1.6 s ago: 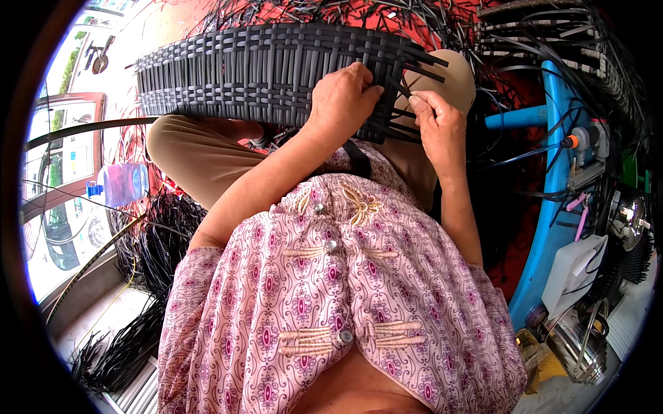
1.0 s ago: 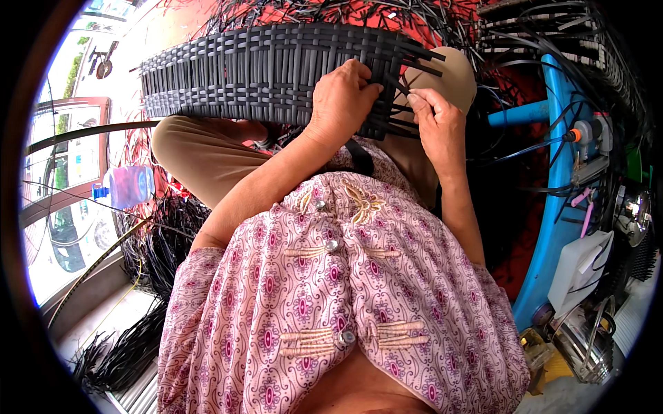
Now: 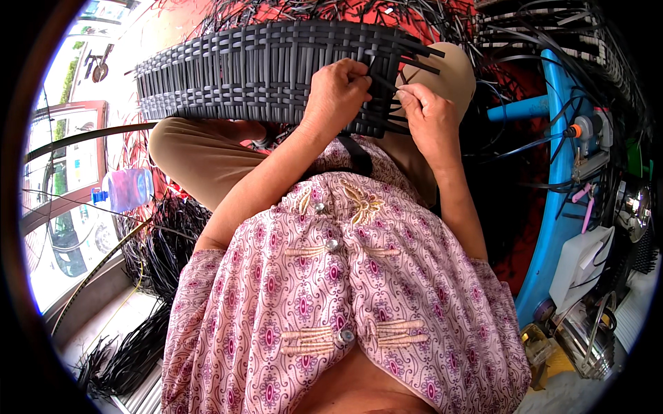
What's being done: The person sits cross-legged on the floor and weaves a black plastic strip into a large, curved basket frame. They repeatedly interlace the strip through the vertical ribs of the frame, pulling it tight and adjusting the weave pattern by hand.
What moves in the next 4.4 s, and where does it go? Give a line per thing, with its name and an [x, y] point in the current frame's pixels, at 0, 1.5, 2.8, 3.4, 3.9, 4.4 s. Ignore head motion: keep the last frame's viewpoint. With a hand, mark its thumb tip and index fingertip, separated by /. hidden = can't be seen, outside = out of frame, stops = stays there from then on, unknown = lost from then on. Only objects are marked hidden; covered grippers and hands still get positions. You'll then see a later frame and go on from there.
black plastic weaving strip: [385, 84] [379, 83] [377, 84] [376, 85] [364, 91] [357, 88]
left hand: [367, 78]/[365, 72] [346, 74]/[347, 70] [347, 79]/[338, 72] [345, 83]/[337, 74] [321, 75]/[320, 70] [320, 73]/[314, 66]
right hand: [401, 92]/[402, 92] [409, 91]/[415, 92] [409, 92]/[414, 94] [403, 89]/[409, 90] [405, 100]/[411, 104] [402, 98]/[408, 98]

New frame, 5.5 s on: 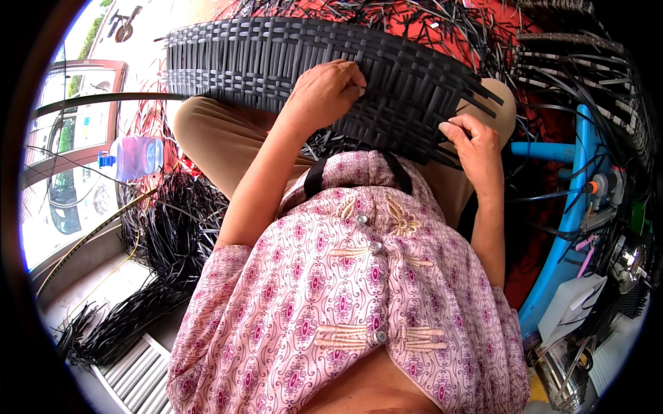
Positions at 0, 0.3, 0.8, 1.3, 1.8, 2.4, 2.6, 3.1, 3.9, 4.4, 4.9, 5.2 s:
black woven curved basket frame: [325, 72] [323, 73] [321, 73] [321, 73] [321, 73] [320, 72] [320, 72] [319, 73] [314, 69] [290, 72] [279, 76] [291, 73]
black plastic weaving strip: [399, 106] [363, 87] [357, 84] [356, 78] [353, 75] [351, 74] [350, 74] [355, 77] [344, 70] [312, 65] [329, 58] [336, 66]
left hand: [359, 87]/[355, 80] [342, 81]/[343, 76] [347, 79]/[339, 68] [343, 77]/[335, 68] [335, 75]/[334, 66] [336, 76]/[335, 65] [335, 76]/[335, 63] [339, 85]/[342, 72] [330, 73]/[332, 65] [275, 61]/[278, 57] [310, 67]/[304, 59] [325, 71]/[317, 66]
right hand: [447, 124]/[452, 127] [462, 131]/[462, 133] [461, 127]/[464, 128] [461, 128]/[463, 128] [459, 128]/[462, 127] [456, 126]/[459, 127] [459, 127]/[462, 128] [457, 125]/[461, 125] [448, 119]/[454, 120] [400, 79]/[403, 71] [334, 51]/[332, 54] [342, 63]/[342, 66]

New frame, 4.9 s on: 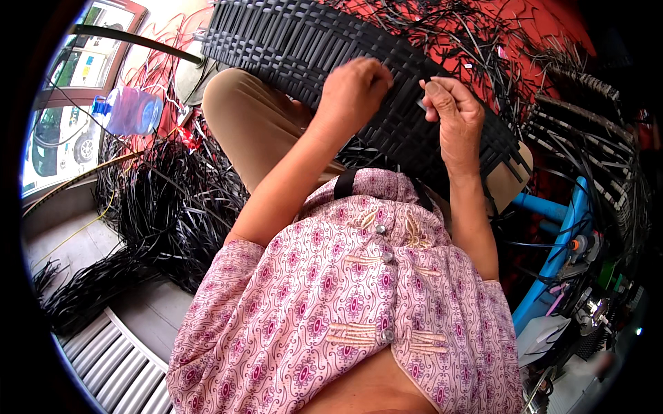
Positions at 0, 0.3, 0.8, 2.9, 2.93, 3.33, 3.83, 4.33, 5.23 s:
black woven curved basket frame: [358, 81] [363, 80] [367, 82] [349, 73] [350, 73] [352, 76] [351, 74] [335, 74] [341, 74]
black plastic weaving strip: [414, 85] [409, 91] [407, 93] [382, 70] [381, 71] [369, 76] [365, 72] [322, 50] [344, 65]
left hand: [389, 84]/[385, 73] [393, 91]/[385, 82] [396, 91]/[388, 83] [364, 74]/[359, 67] [364, 74]/[359, 67] [356, 68]/[356, 64] [357, 70]/[357, 66] [295, 40]/[296, 42] [331, 58]/[329, 54]
right hand: [430, 84]/[422, 84] [424, 94]/[418, 95] [418, 95]/[417, 97] [390, 67]/[391, 71] [389, 69]/[391, 72] [375, 75]/[383, 80] [368, 71]/[376, 74] [341, 66]/[348, 41] [350, 63]/[357, 68]

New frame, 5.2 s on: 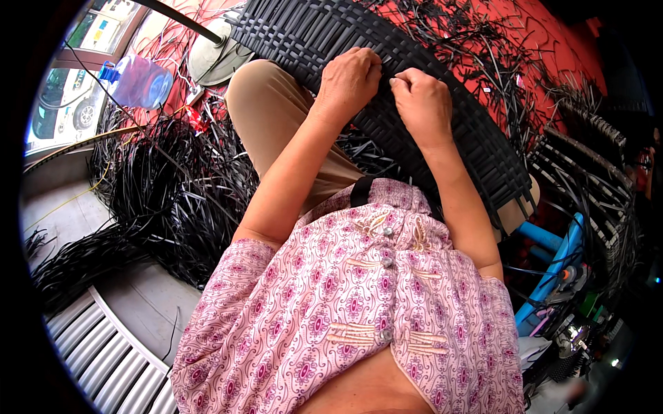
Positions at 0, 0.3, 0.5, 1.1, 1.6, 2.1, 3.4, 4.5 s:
black plastic weaving strip: [388, 78] [386, 70] [386, 67] [381, 73] [346, 47] [370, 37] [344, 46] [346, 41]
left hand: [377, 68]/[373, 63] [376, 67]/[376, 60] [375, 68]/[379, 59] [371, 68]/[371, 63] [311, 33]/[310, 30] [346, 43]/[346, 37] [330, 39]/[327, 38] [336, 39]/[329, 33]
right hand: [397, 77]/[401, 84] [392, 70]/[399, 77] [388, 70]/[397, 72] [386, 76]/[395, 77] [371, 57]/[375, 38] [381, 36]/[379, 41] [350, 53]/[361, 50] [348, 39]/[353, 31]

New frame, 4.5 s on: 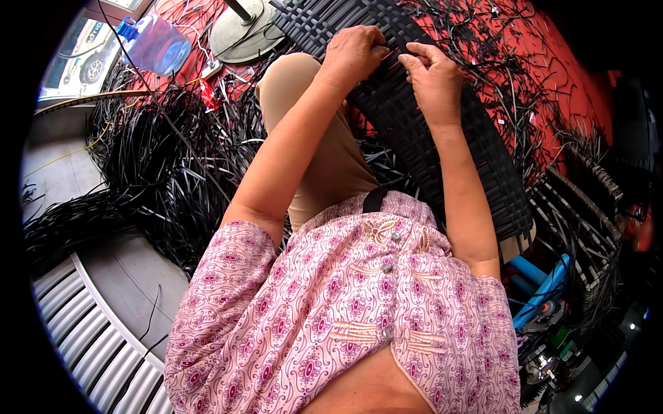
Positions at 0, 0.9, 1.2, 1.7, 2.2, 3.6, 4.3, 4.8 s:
black plastic weaving strip: [397, 55] [388, 49] [376, 38] [381, 14] [373, 32] [371, 33] [367, 31] [340, 17]
left hand: [386, 50]/[379, 42] [383, 45]/[381, 47] [357, 20]/[355, 24] [356, 11]/[355, 12] [363, 30]/[359, 24] [364, 30]/[363, 25] [360, 29]/[361, 29] [322, 7]/[319, 8]
right hand: [402, 55]/[408, 48] [390, 53]/[397, 49] [387, 45]/[404, 31] [385, 20]/[383, 21] [378, 33]/[384, 30] [377, 36]/[382, 37] [368, 32]/[374, 32] [547, 189]/[557, 186]

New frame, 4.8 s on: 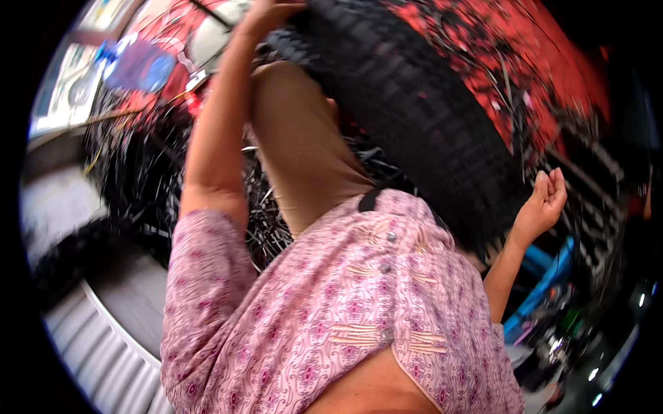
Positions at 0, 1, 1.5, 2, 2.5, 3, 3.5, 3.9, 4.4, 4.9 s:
black woven curved basket frame: [404, 103] [397, 109] [430, 123] [474, 97] [486, 141] [510, 167] [493, 152] [494, 152] [488, 148] [490, 146]
black plastic weaving strip: [314, 16] [277, 3] [262, 10] [323, 34] [417, 91] [469, 115] [475, 115] [467, 94] [441, 98] [441, 97]
left hand: [294, 8]/[292, 8] outside outside outside [381, 75]/[376, 70] [461, 119]/[461, 114] [442, 100]/[434, 90] [442, 98]/[433, 87] [437, 95]/[432, 85] [436, 92]/[431, 84]
right hand: [543, 173]/[554, 169] [533, 250]/[524, 241] [517, 232]/[517, 228] [558, 181]/[551, 184] [567, 216]/[568, 223] [476, 128]/[475, 115] [508, 114]/[498, 104] [486, 103]/[478, 100] [451, 101]/[452, 102] [445, 102]/[452, 94]

